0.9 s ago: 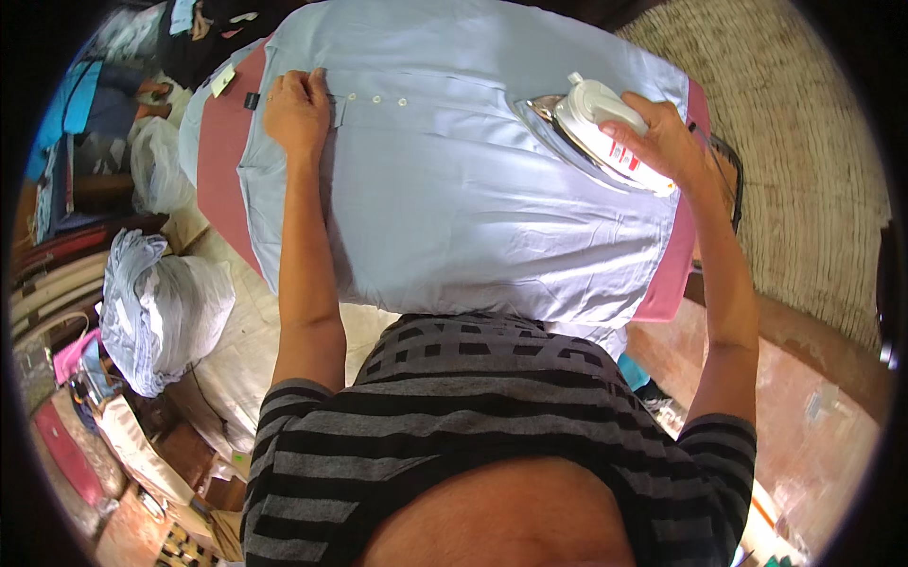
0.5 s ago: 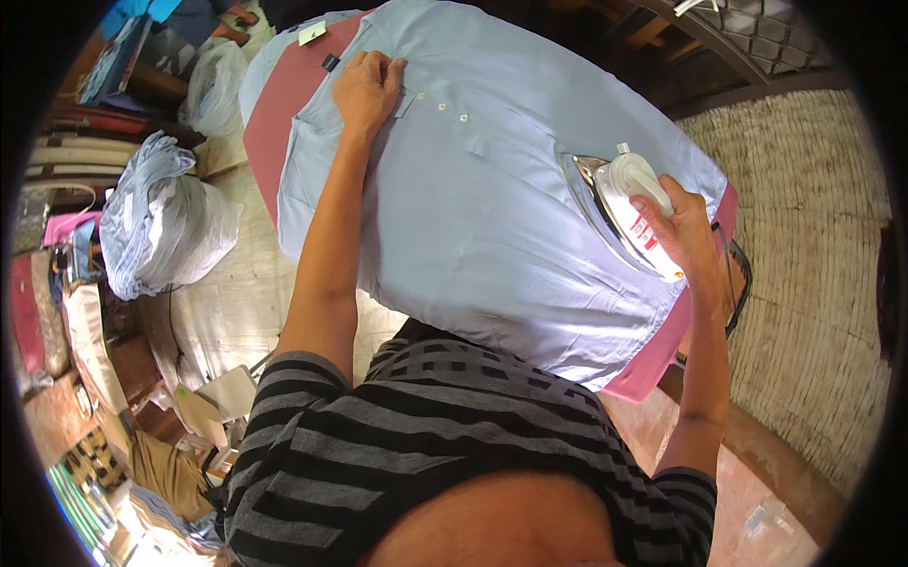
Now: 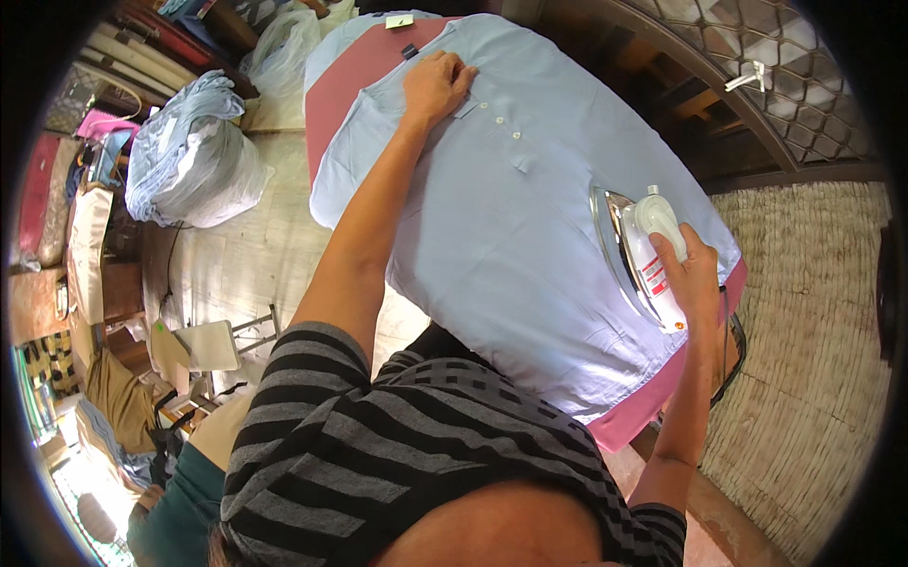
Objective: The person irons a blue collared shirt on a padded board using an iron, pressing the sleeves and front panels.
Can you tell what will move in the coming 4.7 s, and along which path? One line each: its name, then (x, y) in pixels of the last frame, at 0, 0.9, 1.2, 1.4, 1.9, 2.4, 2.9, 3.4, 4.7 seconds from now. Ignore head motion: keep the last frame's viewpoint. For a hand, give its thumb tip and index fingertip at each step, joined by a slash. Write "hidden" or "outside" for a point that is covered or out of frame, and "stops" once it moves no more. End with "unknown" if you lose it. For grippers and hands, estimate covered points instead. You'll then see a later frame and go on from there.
white clothes iron: (644, 259) (632, 243) (615, 210) (597, 182) (604, 191) (590, 207) (529, 189) (513, 181) (570, 143)
left hand: (476, 71)/(460, 74) (475, 71)/(459, 74) (475, 70)/(459, 73) (475, 70)/(459, 73) (469, 96)/(450, 91) (463, 95)/(447, 94) (465, 96)/(449, 97) (467, 97)/(449, 98) (483, 87)/(468, 89)
right hand: (653, 237)/(667, 246) (642, 223)/(659, 235) (618, 192)/(639, 204) (597, 163)/(622, 176) (603, 170)/(622, 182) (592, 196)/(609, 202) (529, 169)/(549, 189) (516, 168)/(534, 185) (568, 128)/(587, 139)

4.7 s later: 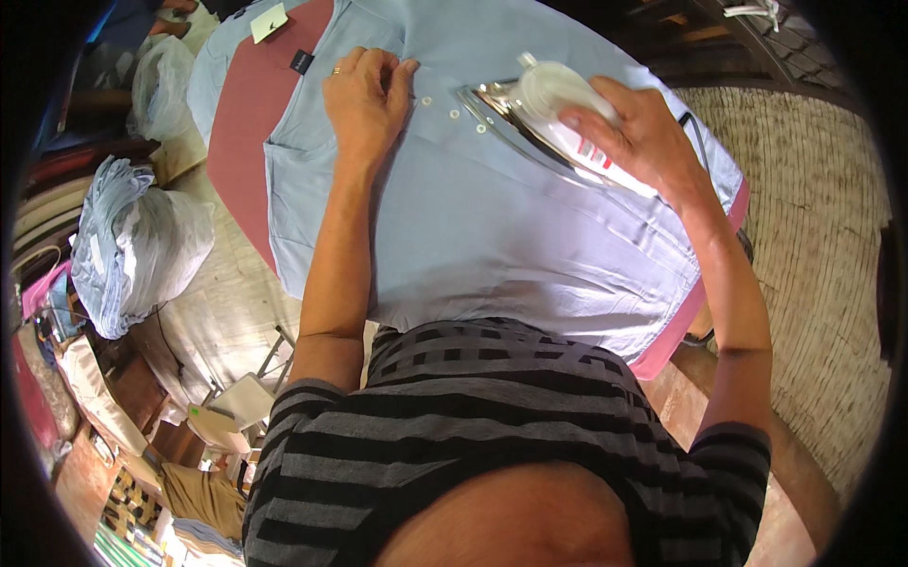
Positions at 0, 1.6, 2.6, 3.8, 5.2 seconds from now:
white clothes iron: (560, 126) (646, 233) (680, 274) (662, 259) (722, 306)
left hand: (413, 63)/(394, 73) (433, 60)/(411, 45) (594, 205)/(598, 153) (590, 149)/(595, 145) (677, 240)/(694, 246)
right hand: (559, 115)/(576, 109) (661, 212)/(658, 200) (710, 261)/(703, 258) (673, 252)/(676, 239) (747, 288)/(745, 285)

